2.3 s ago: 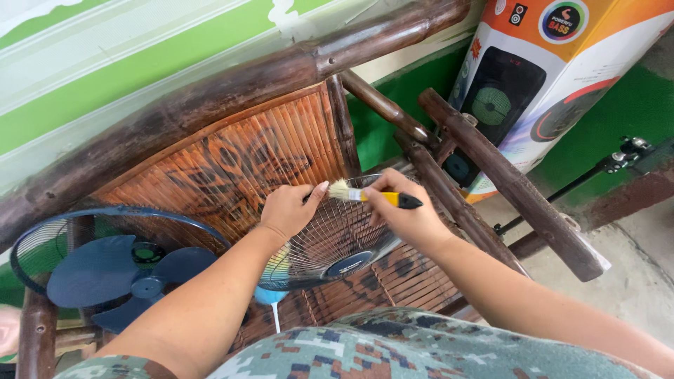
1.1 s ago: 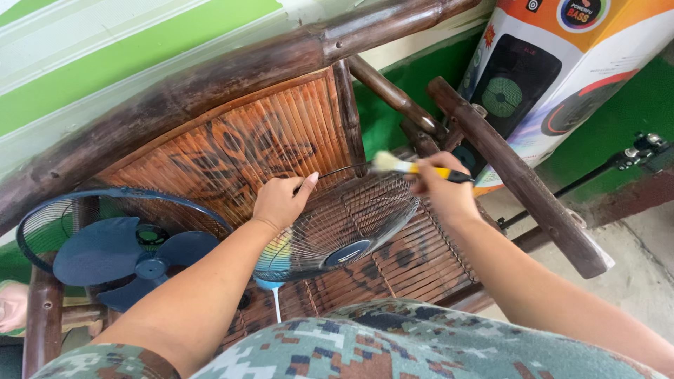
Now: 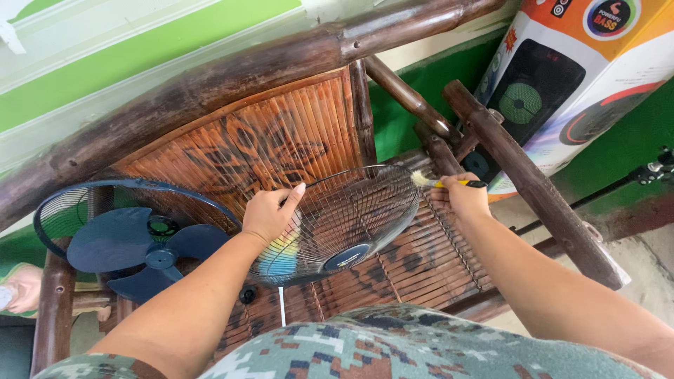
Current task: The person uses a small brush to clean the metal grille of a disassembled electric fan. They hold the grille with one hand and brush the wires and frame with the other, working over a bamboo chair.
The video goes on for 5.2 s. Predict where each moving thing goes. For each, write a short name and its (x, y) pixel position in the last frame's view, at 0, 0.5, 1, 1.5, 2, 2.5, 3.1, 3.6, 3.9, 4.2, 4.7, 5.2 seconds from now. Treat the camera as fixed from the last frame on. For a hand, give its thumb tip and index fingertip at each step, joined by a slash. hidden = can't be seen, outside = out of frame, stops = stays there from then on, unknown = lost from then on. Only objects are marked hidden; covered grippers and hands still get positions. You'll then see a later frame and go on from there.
round wire fan grille with blue center badge: (334, 224) (334, 212) (332, 211) (335, 215) (342, 213) (343, 214) (345, 213) (344, 212) (334, 216) (338, 216) (337, 218) (341, 202)
small brush with yellow and black handle: (447, 183) (386, 201) (384, 188) (383, 183) (390, 220) (385, 209) (373, 229) (388, 243) (412, 183) (406, 207) (392, 200) (397, 197)
left hand: (302, 187)/(297, 201) (313, 160)/(300, 187) (314, 151)/(293, 181) (323, 156)/(314, 176) (338, 155)/(322, 180) (339, 157)/(327, 178) (342, 156)/(327, 183) (336, 156)/(320, 186) (328, 162)/(307, 189) (316, 167)/(306, 182) (351, 162)/(329, 181) (315, 164)/(306, 191)
right hand: (442, 173)/(441, 173) (378, 201)/(380, 199) (376, 193)/(378, 191) (376, 189)/(382, 184) (380, 212)/(384, 213) (376, 211)/(381, 207) (363, 230)/(366, 225) (381, 245)/(382, 240) (407, 186)/(409, 184) (399, 207)/(400, 205) (384, 194)/(385, 198) (398, 184)/(394, 193)

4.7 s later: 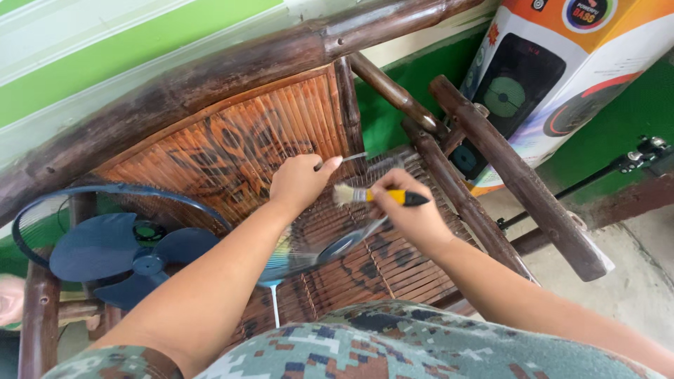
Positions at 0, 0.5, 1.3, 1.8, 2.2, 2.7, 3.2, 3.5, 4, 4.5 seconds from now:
round wire fan grille with blue center badge: (326, 216) (331, 200) (329, 204) (332, 204) (331, 203) (323, 210) stops
small brush with yellow and black handle: (380, 196) (386, 193) (380, 170) (393, 194) (390, 190) (371, 197) (378, 177) (365, 199) (345, 208) (346, 210)
left hand: (339, 159)/(318, 179) (303, 162)/(295, 190) (294, 171)/(284, 205) (294, 174)/(284, 205) (290, 172)/(278, 206) (316, 154)/(301, 176) (314, 158)/(300, 179) (312, 156)/(296, 177) (312, 156)/(296, 176) (315, 154)/(309, 167)
right hand: (372, 190)/(374, 194) (386, 180)/(383, 189) (378, 170)/(376, 171) (390, 186)/(392, 186) (384, 185)/(387, 185) (367, 202)/(368, 198) (382, 184)/(382, 183) (366, 209)/(371, 207) (345, 218)/(350, 216) (344, 222)/(347, 216)

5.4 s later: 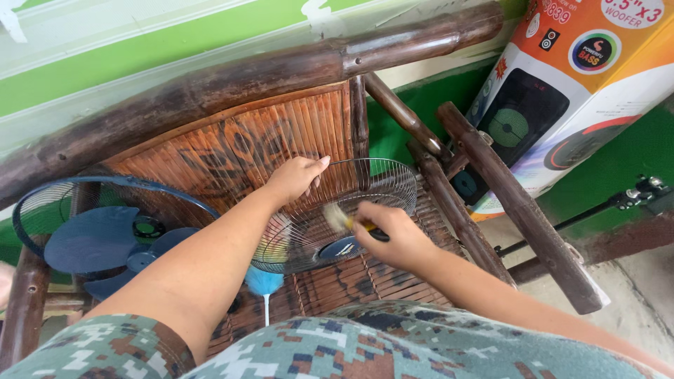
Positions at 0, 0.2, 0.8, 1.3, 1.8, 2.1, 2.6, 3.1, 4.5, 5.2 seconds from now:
round wire fan grille with blue center badge: (333, 215) (331, 215) (324, 218) (318, 223) (310, 225) (308, 227) (307, 225) (330, 215) (331, 215) (329, 210)
small brush with yellow and black handle: (357, 224) (380, 193) (373, 179) (380, 180) (355, 193) (405, 186) (401, 188) (409, 178) (395, 171) (365, 199)
left hand: (329, 159)/(315, 188) (318, 161)/(303, 190) (307, 172)/(279, 201) (292, 179)/(267, 210) (283, 185)/(254, 217) (278, 186)/(258, 219) (277, 183)/(257, 215) (336, 164)/(308, 187) (316, 167)/(299, 193) (314, 159)/(296, 186)
right hand: (357, 229)/(360, 223) (378, 207)/(382, 203) (378, 185)/(381, 184) (385, 179)/(385, 185) (365, 189)/(364, 194) (408, 175)/(403, 182) (409, 179)/(404, 184) (413, 171)/(411, 177) (398, 169)/(395, 172) (367, 209)/(369, 211)

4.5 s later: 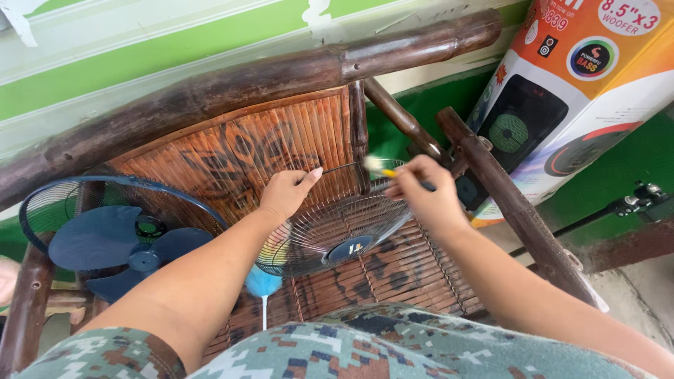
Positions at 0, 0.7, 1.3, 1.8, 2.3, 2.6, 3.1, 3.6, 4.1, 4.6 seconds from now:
small brush with yellow and black handle: (398, 176) (367, 204) (362, 205) (361, 218) (351, 226) (354, 231) (374, 200) (380, 204) (395, 209) (401, 209)
left hand: (319, 171)/(302, 197) (317, 163)/(298, 189) (321, 160)/(305, 186) (322, 159)/(305, 184) (322, 157)/(307, 185) (320, 157)/(303, 185) (315, 158)/(296, 186) (312, 159)/(295, 188) stops
right hand: (401, 174)/(398, 177) (370, 213)/(371, 215) (366, 223)/(369, 216) (363, 235)/(365, 226) (353, 245)/(356, 237) (353, 247)/(354, 238) (377, 212)/(381, 209) (381, 211)/(384, 213) (397, 213)/(399, 215) (402, 210)/(404, 212)

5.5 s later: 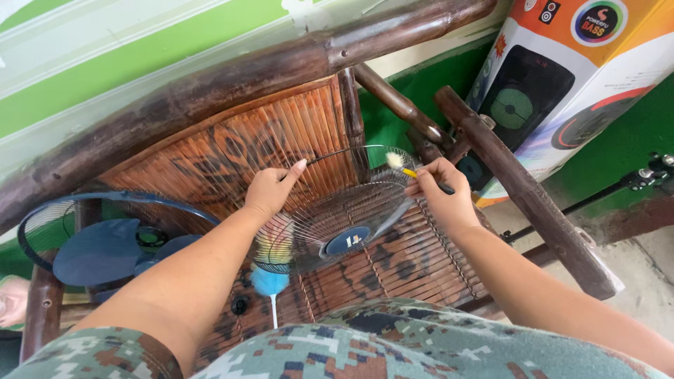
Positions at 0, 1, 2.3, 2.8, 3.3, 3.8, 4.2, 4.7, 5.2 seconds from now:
round wire fan grille with blue center badge: (331, 210) (333, 216) (340, 213) (324, 225) (323, 218) (317, 218) (317, 220) (307, 221) (306, 223)
small brush with yellow and black handle: (419, 175) (445, 176) (368, 184) (331, 206) (334, 191) (377, 164) (411, 167) (381, 174) (409, 180)
left hand: (302, 164)/(280, 197) (299, 173)/(274, 206) (309, 176)/(293, 208) (274, 191)/(264, 227) (278, 179)/(272, 214) (272, 175)/(264, 208) (263, 181)/(259, 210) (296, 154)/(290, 170) (310, 165)/(283, 185)
right hand: (421, 169)/(418, 174) (450, 166)/(445, 171) (369, 191)/(372, 189) (335, 214)/(337, 213) (340, 200)/(344, 197) (380, 163)/(379, 168) (415, 158)/(413, 162) (382, 168)/(379, 172) (411, 168)/(406, 173)

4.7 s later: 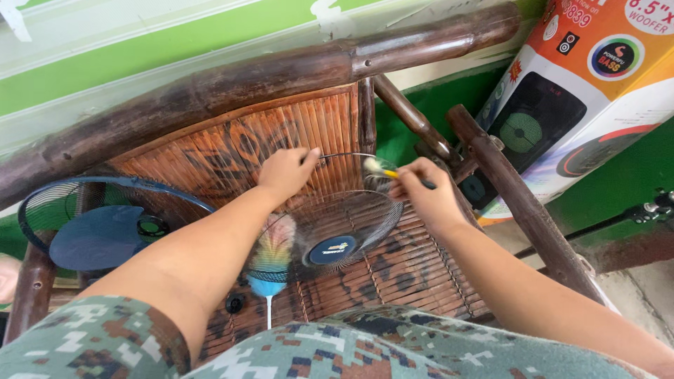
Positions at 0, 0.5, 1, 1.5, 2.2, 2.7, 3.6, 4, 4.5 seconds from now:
round wire fan grille with blue center badge: (320, 217) (319, 218) (320, 219) (341, 208) (330, 213) (339, 216) stops
small brush with yellow and black handle: (399, 176) (424, 184) (436, 195) (401, 158) (426, 171) (439, 168) (408, 170) (411, 175) (390, 202)
left hand: (316, 150)/(307, 165) (329, 161)/(299, 179) (328, 167)/(299, 182) (333, 158)/(306, 187) (342, 159)/(322, 166) (334, 166)/(309, 188) (327, 170)/(311, 188) (326, 169)/(310, 188) (330, 163)/(310, 189)
right hand: (401, 170)/(397, 174) (428, 173)/(422, 177) (442, 182)/(436, 185) (400, 160)/(402, 162) (432, 164)/(426, 168) (445, 158)/(442, 163) (422, 162)/(416, 169) (423, 168)/(418, 176) (391, 207)/(395, 209)

